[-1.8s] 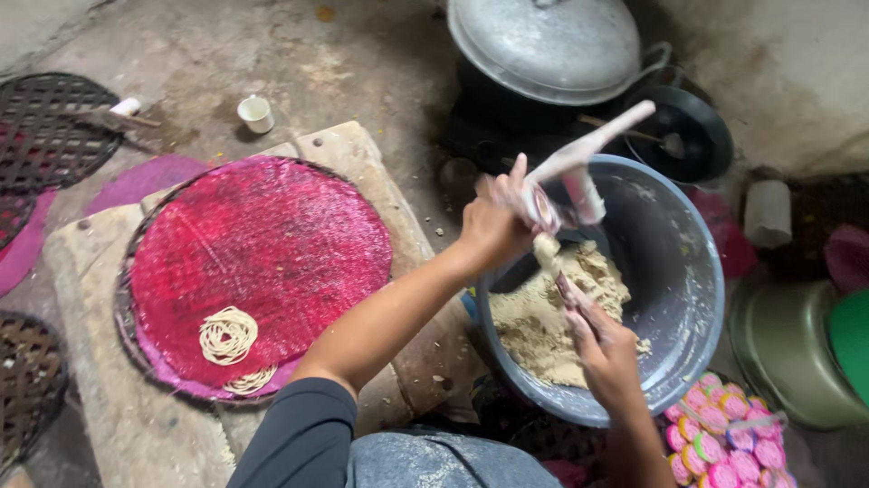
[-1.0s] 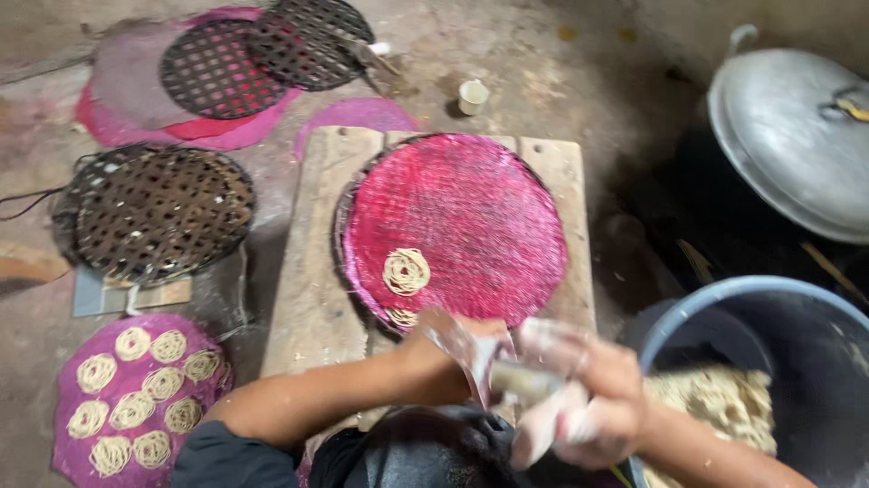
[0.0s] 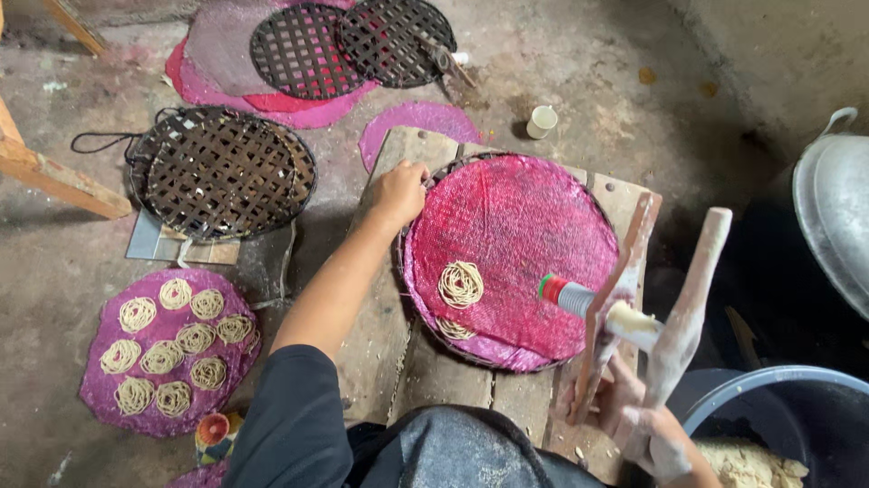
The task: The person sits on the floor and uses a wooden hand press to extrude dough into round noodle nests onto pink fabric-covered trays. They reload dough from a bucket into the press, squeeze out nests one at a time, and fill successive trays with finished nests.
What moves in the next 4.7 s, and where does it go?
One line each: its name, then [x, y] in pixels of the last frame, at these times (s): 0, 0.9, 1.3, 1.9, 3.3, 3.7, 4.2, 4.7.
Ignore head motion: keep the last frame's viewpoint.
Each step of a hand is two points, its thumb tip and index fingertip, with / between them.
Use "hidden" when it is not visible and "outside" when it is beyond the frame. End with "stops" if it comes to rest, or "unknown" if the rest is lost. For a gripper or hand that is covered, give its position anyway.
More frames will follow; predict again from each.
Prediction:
wooden noodle hand press: [631, 325] [503, 263] [486, 250] [492, 227] [460, 187] [459, 178] [484, 166] [511, 158]
left hand: [423, 182]/[430, 170] [394, 174]/[420, 178] [378, 171]/[403, 179] [386, 157]/[413, 163] [352, 117]/[386, 131] [352, 112]/[387, 126] [386, 106]/[446, 115] [435, 207]/[436, 190]
right hand: [625, 416]/[585, 346] [555, 263]/[541, 273] [524, 263]/[520, 297] [529, 246]/[544, 282] [500, 203]/[502, 233] [496, 192]/[498, 222] [518, 180]/[513, 198] [539, 183]/[526, 194]

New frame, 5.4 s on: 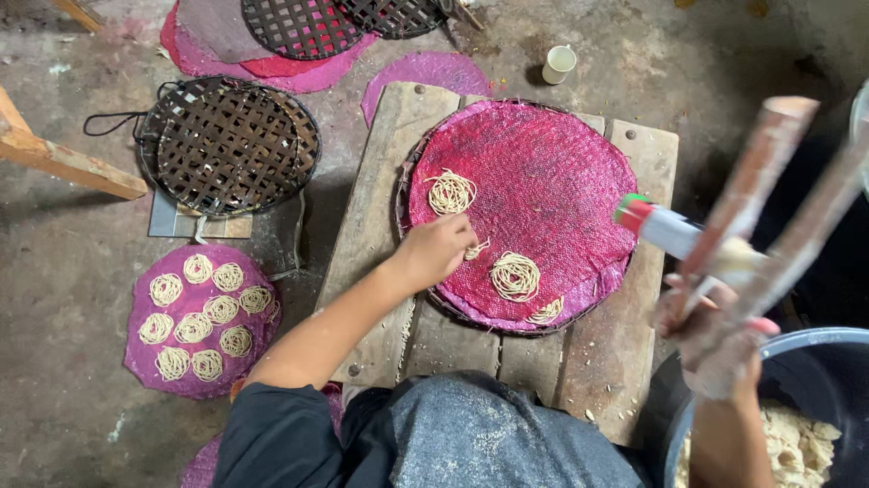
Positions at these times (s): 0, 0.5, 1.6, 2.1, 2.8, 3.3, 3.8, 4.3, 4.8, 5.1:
wooden noodle hand press: [733, 258] hidden [495, 212] [503, 205] [525, 184] [702, 263] [857, 384] outside outside [716, 412]
round noodle nest: [468, 247] [857, 424] hidden hidden hidden hidden hidden hidden hidden hidden
loose noodle strands: hidden [577, 269] [577, 269] [577, 269] [577, 269] [577, 269] [598, 286] [675, 350] [780, 439] hidden
left hand: [465, 250]/[473, 244] [786, 396]/[839, 392] [369, 143]/[402, 167] [375, 141]/[408, 161] [446, 193]/[457, 181] [552, 277]/[558, 256] [603, 290]/[604, 275] [620, 308]/[628, 296] [774, 464]/[800, 462] [653, 375]/[700, 340]
right hand: [762, 333]/[673, 284] outside/[859, 411] [531, 228]/[536, 251] [540, 221]/[554, 246] [552, 212]/[551, 198] [741, 336]/[675, 314] [860, 457]/[768, 378] outside/[791, 399] outside [700, 462]/[707, 421]

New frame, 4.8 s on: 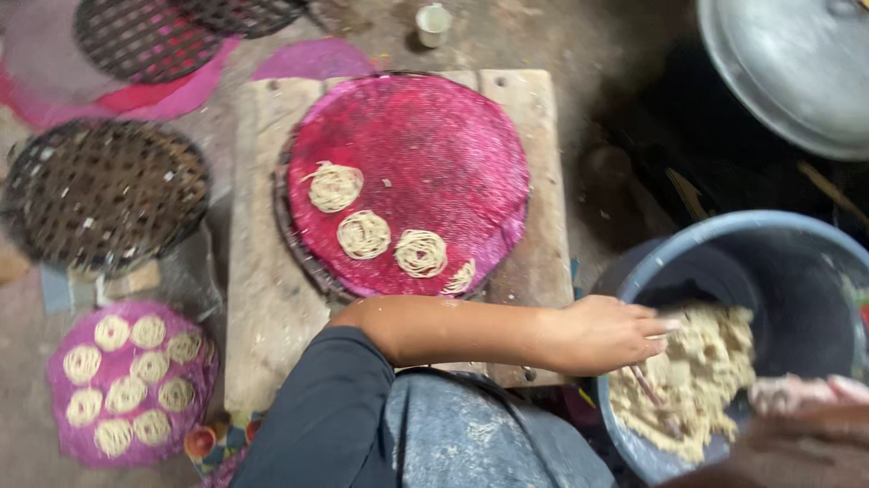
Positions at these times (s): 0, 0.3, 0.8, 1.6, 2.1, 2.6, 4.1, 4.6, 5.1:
wooden noodle hand press: [808, 434] [586, 329] [340, 384] [383, 196] [385, 110] [293, 154] [505, 274] [588, 280] [677, 271]
left hand: [646, 360]/[667, 351] [516, 313]/[541, 269] [353, 347]/[349, 336] [300, 185]/[326, 179] [394, 177]/[393, 169] [333, 196]/[315, 181] [501, 323]/[501, 307] [575, 323]/[578, 300] [657, 307]/[661, 277]
right hand: outside/[845, 415] [578, 380]/[585, 339] [403, 388]/[428, 347] [523, 237]/[531, 207] [469, 109]/[451, 42] [347, 220]/[342, 187] [589, 332]/[591, 314] [589, 313]/[593, 292] [617, 303]/[614, 293]

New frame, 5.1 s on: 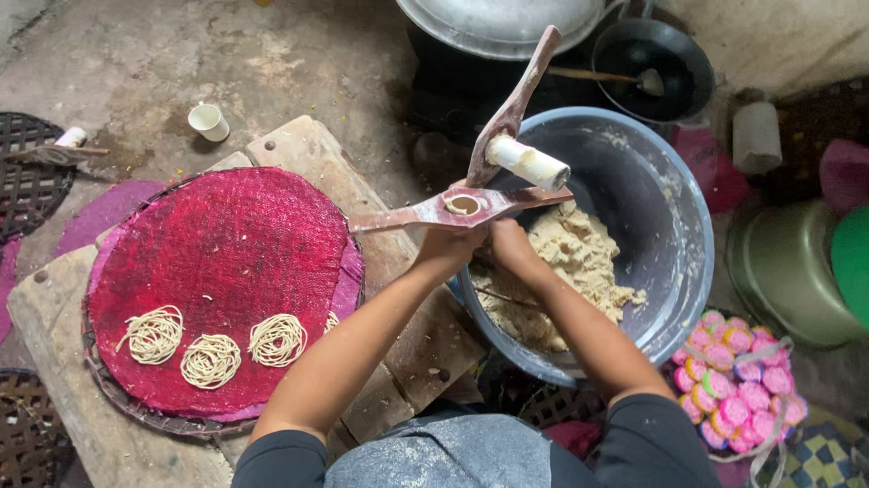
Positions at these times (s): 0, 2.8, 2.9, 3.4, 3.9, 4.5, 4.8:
wooden noodle hand press: [482, 183] [365, 164] [386, 138] [252, 310] [170, 349] [281, 272] [252, 342]
rolled piece of dough: hidden hidden hidden [234, 301] [126, 392] [243, 312] [224, 362]
left hand: [487, 221]/[477, 196] [405, 178]/[386, 156] [398, 190]/[378, 166] [293, 324]/[247, 285] [208, 366]/[140, 332] [286, 332]/[294, 314] [279, 391]/[284, 341]
right hand: [467, 238]/[463, 231] [412, 185]/[419, 171] [448, 191]/[455, 175] [243, 291]/[212, 252] [167, 392]/[111, 388] [392, 248]/[405, 201] [264, 284]/[250, 187]

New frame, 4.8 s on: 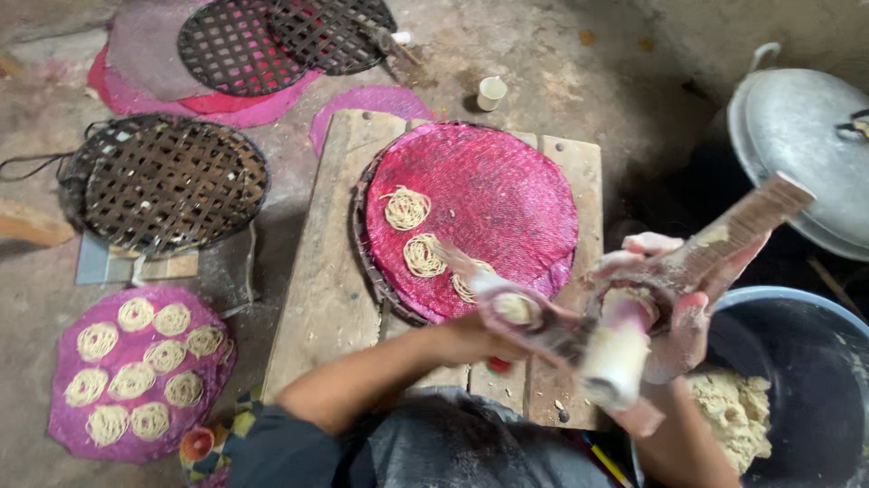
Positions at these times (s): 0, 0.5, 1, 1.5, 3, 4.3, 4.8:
wooden noodle hand press: [584, 325] [457, 343] [541, 258] [623, 236] [471, 269] [472, 244] [529, 221]
round tray with crimson-pink cloth: [466, 226] [466, 226] [466, 226] [461, 209] [481, 253] stops
left hand: [545, 367]/[570, 335] [468, 333]/[457, 308] [474, 221]/[502, 190] [370, 121]/[381, 101] [360, 196]/[372, 188] [393, 186]/[425, 199] [432, 310]/[430, 256]
right hand: [697, 315]/[742, 246] [469, 379]/[466, 367] [570, 341]/[529, 303] [547, 264]/[514, 265] [532, 276]/[524, 291] [516, 268]/[509, 274] [571, 261]/[542, 262]

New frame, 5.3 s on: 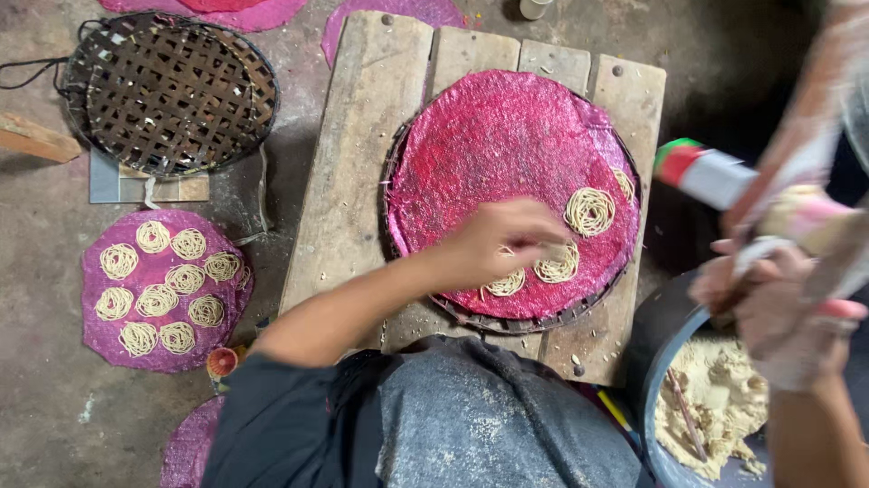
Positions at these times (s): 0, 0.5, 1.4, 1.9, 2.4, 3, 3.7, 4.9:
wooden noodle hand press: [774, 217] [517, 237] [472, 210] [499, 183] [516, 163] [453, 132] [473, 100] [547, 183]
left hand: [548, 258]/[571, 244] [371, 113]/[453, 124] [342, 124]/[386, 143] [398, 121]/[452, 141] [420, 192]/[419, 153] [308, 40]/[355, 67] [328, 25]/[369, 43] [427, 88]/[469, 114]
right hand: [834, 295]/[728, 263] [593, 245]/[557, 247] [512, 220]/[524, 261] [537, 203]/[531, 212] [550, 189]/[540, 201] [490, 145]/[494, 174] [511, 116]/[513, 131] [587, 198]/[585, 223]

